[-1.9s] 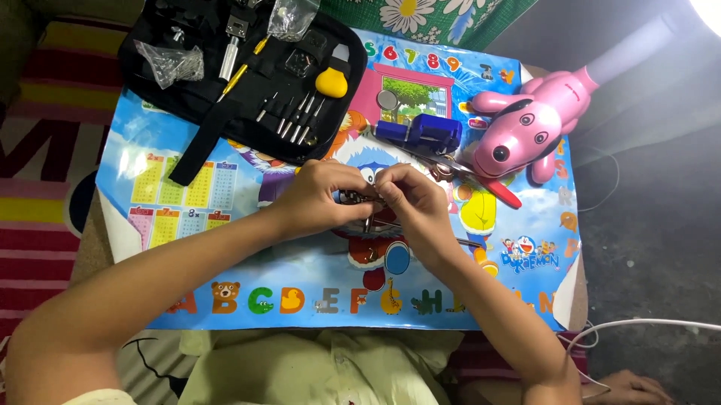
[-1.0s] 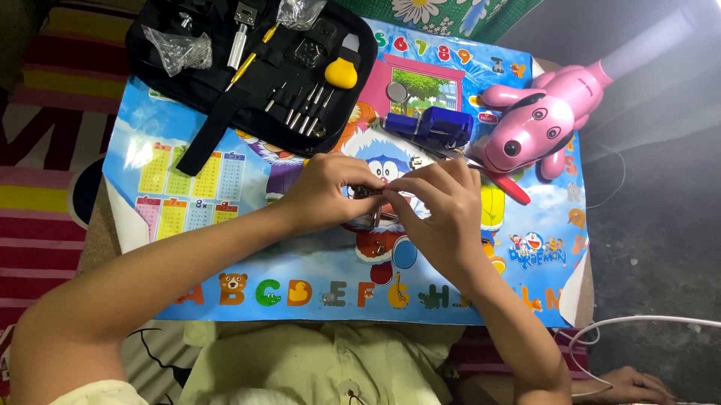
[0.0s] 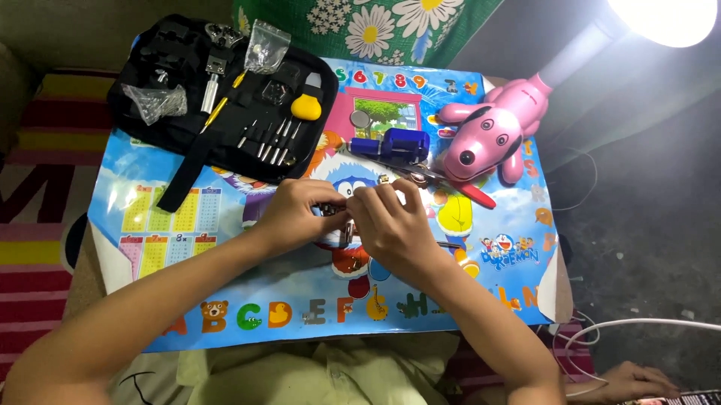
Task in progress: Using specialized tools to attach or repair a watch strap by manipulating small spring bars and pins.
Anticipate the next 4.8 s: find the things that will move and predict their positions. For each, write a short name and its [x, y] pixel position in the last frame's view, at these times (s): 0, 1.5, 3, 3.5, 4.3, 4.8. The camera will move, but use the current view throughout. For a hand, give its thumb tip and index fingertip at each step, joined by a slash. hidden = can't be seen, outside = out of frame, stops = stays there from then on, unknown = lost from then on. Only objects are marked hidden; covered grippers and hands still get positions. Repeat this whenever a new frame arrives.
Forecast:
left hand: [361, 215]/[351, 212] [355, 216]/[354, 215] [351, 218]/[352, 214] [352, 217]/[357, 212] [357, 227]/[355, 220] [358, 232]/[354, 222]
right hand: [357, 203]/[358, 207] [364, 202]/[358, 209] [361, 200]/[356, 204] [365, 200]/[353, 199] [361, 207]/[356, 212] [359, 219]/[359, 222]

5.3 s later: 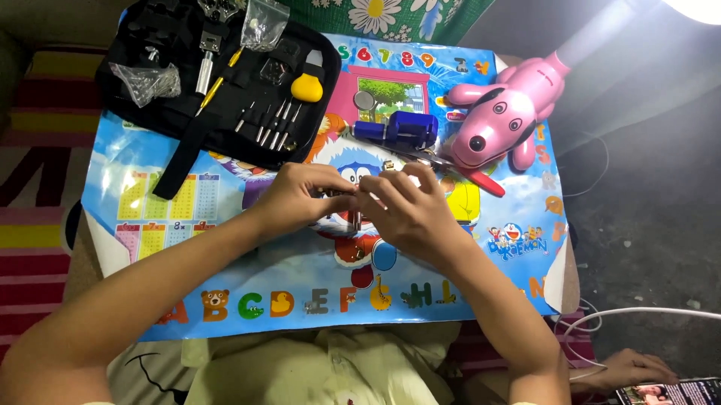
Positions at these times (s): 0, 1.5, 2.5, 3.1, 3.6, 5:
small watchmaker's hammer: hidden [394, 172] [377, 199] [365, 201] [372, 195] [372, 201]
left hand: [358, 201]/[362, 193] [359, 207]/[352, 202] [354, 210]/[341, 208] [356, 210]/[341, 207] stops
right hand: [361, 199]/[361, 197] [390, 179]/[391, 170] [389, 210]/[371, 193] [388, 214]/[369, 200] [388, 204]/[373, 191] [384, 211]/[370, 200]

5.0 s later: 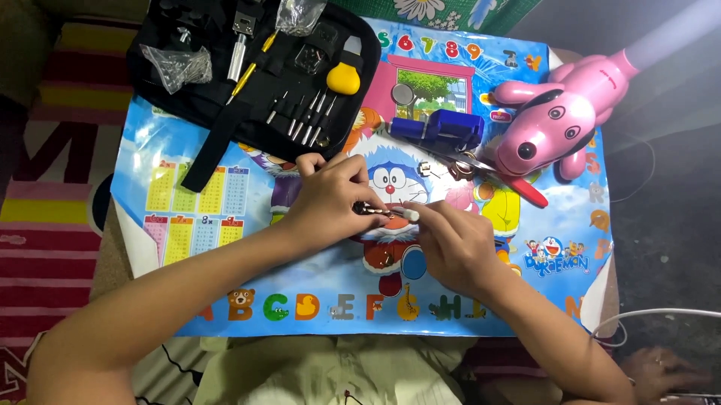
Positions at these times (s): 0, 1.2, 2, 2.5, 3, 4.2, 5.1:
metal link wristwatch: [368, 209] [369, 212] [369, 221] [366, 235] [361, 234] [364, 233] [359, 239]
small watchmaker's hammer: [413, 216] [406, 224] [417, 231] [492, 284] stops
left hand: [386, 216]/[377, 209] [387, 214]/[371, 212] [368, 235]/[379, 216] [358, 238]/[380, 209] [351, 240]/[356, 221] [349, 231]/[348, 225] [343, 234]/[357, 228]
right hand: [418, 220]/[404, 208] [418, 221]/[407, 214] [428, 222]/[423, 211] [397, 231]/[389, 224] [367, 246]/[378, 236] [391, 235]/[394, 230] [388, 240]/[388, 238]

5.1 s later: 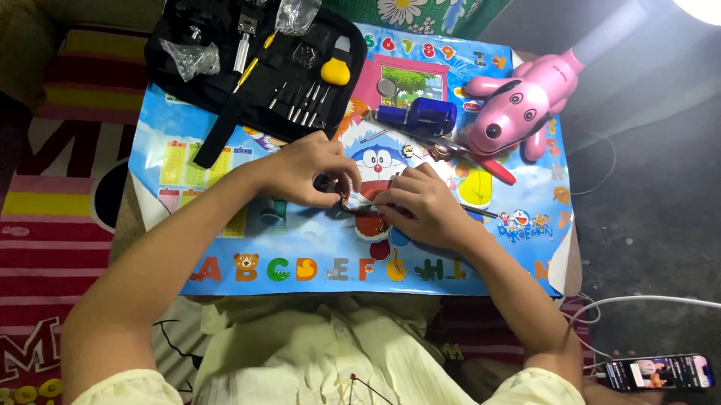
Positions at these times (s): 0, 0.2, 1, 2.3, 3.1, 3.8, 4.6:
left hand: [338, 201]/[351, 194] [340, 207]/[359, 192] [365, 217]/[363, 196] [366, 209]/[365, 197] [365, 201]/[365, 193] stops
right hand: [378, 206]/[378, 203] [385, 182]/[384, 181] [394, 178]/[393, 172] [403, 183]/[389, 186] [398, 186]/[382, 192] [398, 187]/[384, 191] [400, 183]/[386, 184]

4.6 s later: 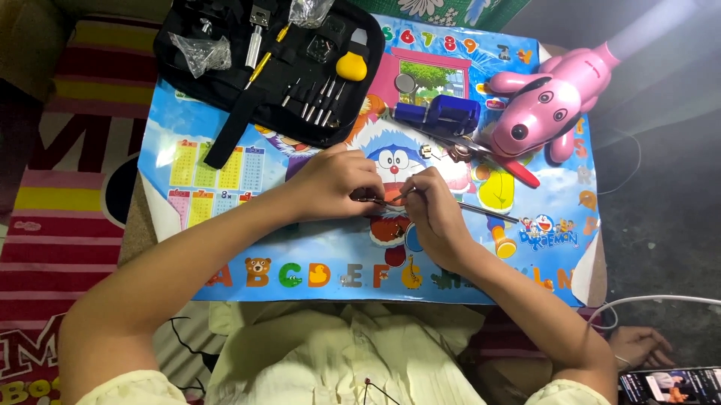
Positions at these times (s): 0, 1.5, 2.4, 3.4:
right hand: [420, 189]/[404, 189] [396, 195]/[391, 198] [387, 197]/[391, 201] [382, 198]/[391, 200]

